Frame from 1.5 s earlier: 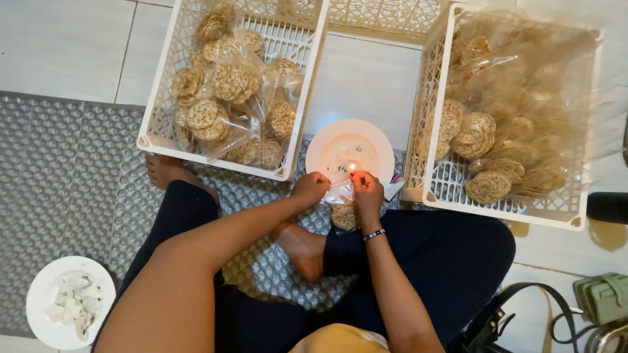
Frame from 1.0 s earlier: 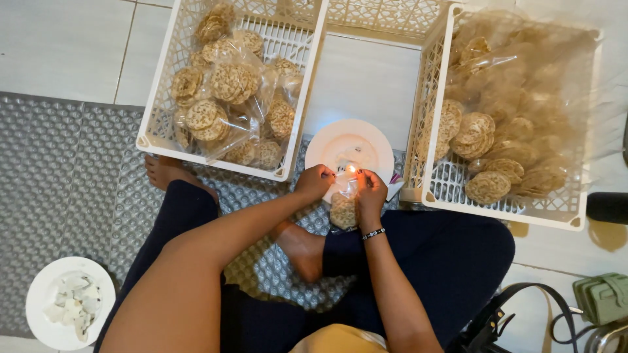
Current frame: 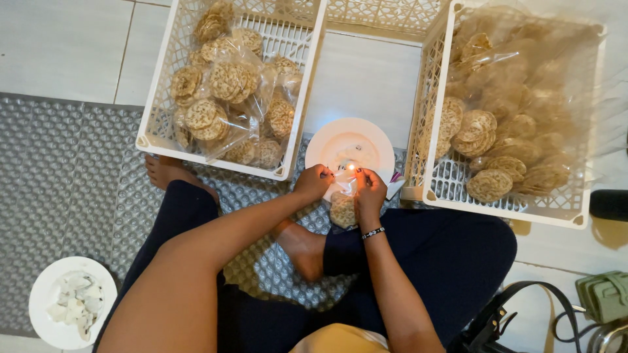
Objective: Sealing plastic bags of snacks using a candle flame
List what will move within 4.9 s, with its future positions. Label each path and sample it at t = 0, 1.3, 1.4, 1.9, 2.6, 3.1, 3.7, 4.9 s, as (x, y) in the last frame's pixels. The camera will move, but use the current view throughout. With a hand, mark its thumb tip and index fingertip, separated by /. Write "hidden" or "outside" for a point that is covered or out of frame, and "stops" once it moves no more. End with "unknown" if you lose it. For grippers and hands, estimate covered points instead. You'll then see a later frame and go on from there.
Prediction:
clear plastic bag of round crackers: (342, 203) (343, 204) (344, 204) (341, 206) (353, 207) outside outside outside
left hand: (332, 176)/(332, 177) (332, 177)/(332, 177) (331, 176)/(332, 177) (328, 181)/(326, 183) (344, 207)/(341, 203) outside outside outside
right hand: (359, 170)/(356, 170) (359, 169)/(357, 169) (357, 170)/(355, 170) (351, 171)/(351, 173) (370, 204)/(367, 204) outside outside outside

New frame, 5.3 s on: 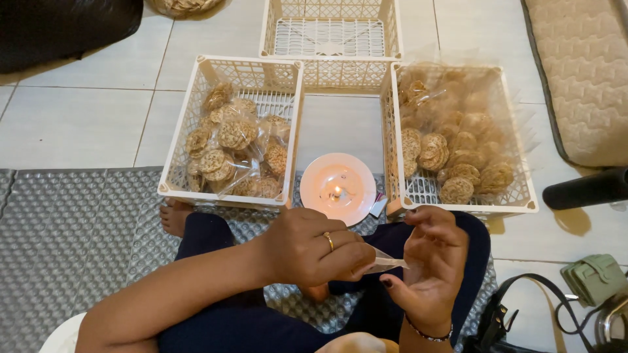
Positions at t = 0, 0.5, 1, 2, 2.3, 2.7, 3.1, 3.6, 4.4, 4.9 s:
clear plastic bag of round crackers: (379, 262) (378, 262) (376, 259) (371, 255) (368, 249) (360, 240) (355, 236) (353, 234) (350, 230) (345, 229)
left hand: (367, 256)/(366, 252) (370, 260)/(363, 252) (367, 253)/(360, 248) (363, 236)/(361, 240) (366, 240)/(358, 232) (362, 224)/(358, 216) (358, 217)/(357, 212) (358, 216)/(359, 212) (356, 211)/(356, 209) (354, 210)/(352, 208)
right hand: (390, 276)/(426, 232) (392, 273)/(430, 233) (387, 303)/(494, 209) (393, 255)/(389, 239) (414, 301)/(478, 178) (451, 208)/(450, 201) (455, 196)/(437, 223) (415, 201)/(419, 200) (414, 195)/(402, 195) (473, 198)/(424, 175)

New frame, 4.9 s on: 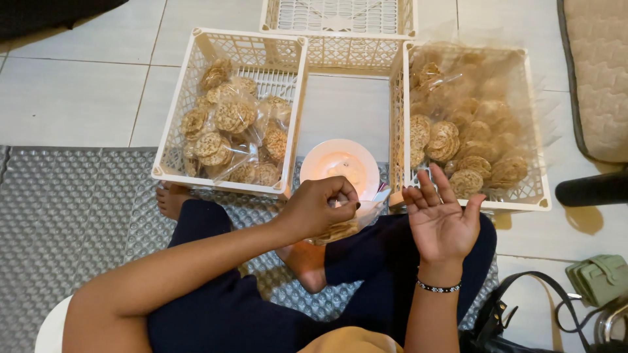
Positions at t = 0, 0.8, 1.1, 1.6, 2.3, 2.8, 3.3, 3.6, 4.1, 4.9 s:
clear plastic bag of round crackers: (344, 226) (347, 225) (339, 230) (327, 225) (335, 213) (336, 212) (335, 213) (336, 212) (336, 218) (337, 223)
left hand: (355, 206)/(353, 203) (354, 210)/(352, 207) (352, 210)/(350, 207) (320, 211)/(319, 211) (332, 188)/(331, 187) (329, 182)/(327, 186) (326, 184)/(325, 187) (325, 185)/(325, 187) (326, 191)/(326, 195) (334, 212)/(324, 220)
right hand: (484, 196)/(433, 168) (450, 191)/(397, 172) (380, 204)/(360, 189) (341, 207)/(339, 206) (346, 189)/(346, 189) (346, 183)/(345, 186) (344, 184)/(343, 185) (343, 182)/(343, 185) (345, 192)/(345, 195) (345, 215)/(347, 218)

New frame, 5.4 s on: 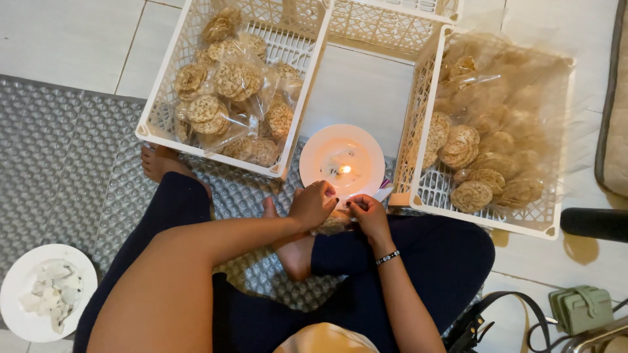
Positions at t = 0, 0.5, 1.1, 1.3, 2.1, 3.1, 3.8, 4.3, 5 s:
clear plastic bag of round crackers: (336, 219) (336, 215) (336, 215) (335, 215) (335, 214) (335, 208) stops
left hand: (335, 200)/(332, 194) (337, 195)/(339, 191) (337, 195)/(339, 192) (337, 195)/(339, 192) (336, 193)/(337, 187) (331, 181)/(330, 179) (327, 174)/(326, 176) stops
right hand: (345, 205)/(344, 202) (357, 193)/(358, 189) (365, 188)/(379, 181) (357, 190)/(355, 191) (344, 193)/(347, 195) (351, 178)/(345, 179) (351, 177)/(349, 177) (354, 177)/(350, 176) (357, 177)/(354, 176)

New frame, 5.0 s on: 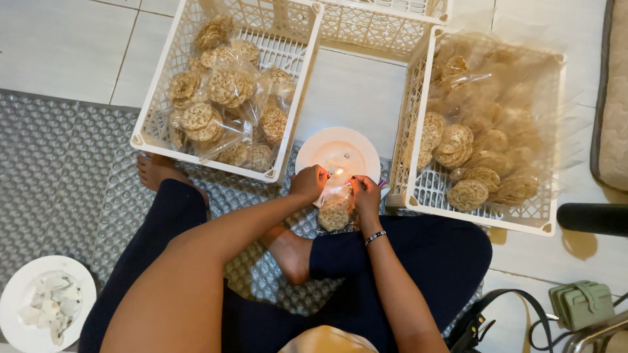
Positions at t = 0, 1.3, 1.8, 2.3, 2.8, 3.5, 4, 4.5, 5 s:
left hand: (326, 174)/(327, 176) (321, 174)/(327, 174) (321, 175)/(322, 167) (321, 175)/(323, 168) (321, 173)/(323, 169) (325, 173)/(325, 168) (323, 174)/(323, 169) (317, 177)/(318, 173) (314, 179)/(315, 175)
right hand: (354, 178)/(351, 178) (359, 179)/(356, 177) (361, 178)/(358, 178) (361, 180)/(358, 180) (363, 179)/(360, 180) (367, 178)/(365, 181) (365, 179)/(362, 183) (363, 178)/(361, 178) (361, 176)/(359, 177)

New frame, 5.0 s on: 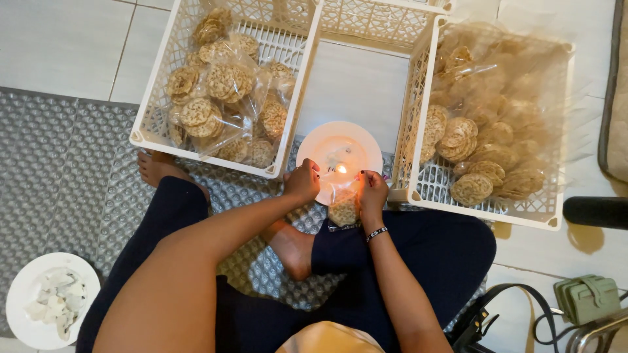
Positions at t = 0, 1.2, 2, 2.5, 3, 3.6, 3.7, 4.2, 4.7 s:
clear plastic bag of round crackers: (342, 203) (342, 223) (313, 290) (318, 315) (320, 314) (318, 314) (321, 309) (318, 309) (321, 302)
left hand: (314, 175)/(316, 171) (330, 213)/(326, 212) (294, 275)/(297, 276) (296, 298)/(297, 301) (298, 297)/(299, 294) (294, 292)/(303, 295) (300, 292)/(302, 294) (298, 287)/(302, 294) (305, 282)/(307, 289)
right hand: (362, 172)/(359, 172) (380, 210)/(376, 210) (328, 294)/(377, 297) (299, 344)/(444, 315) (305, 352)/(468, 263) outside/(457, 242) (318, 335)/(370, 248) (336, 310)/(362, 261) (323, 305)/(344, 278)

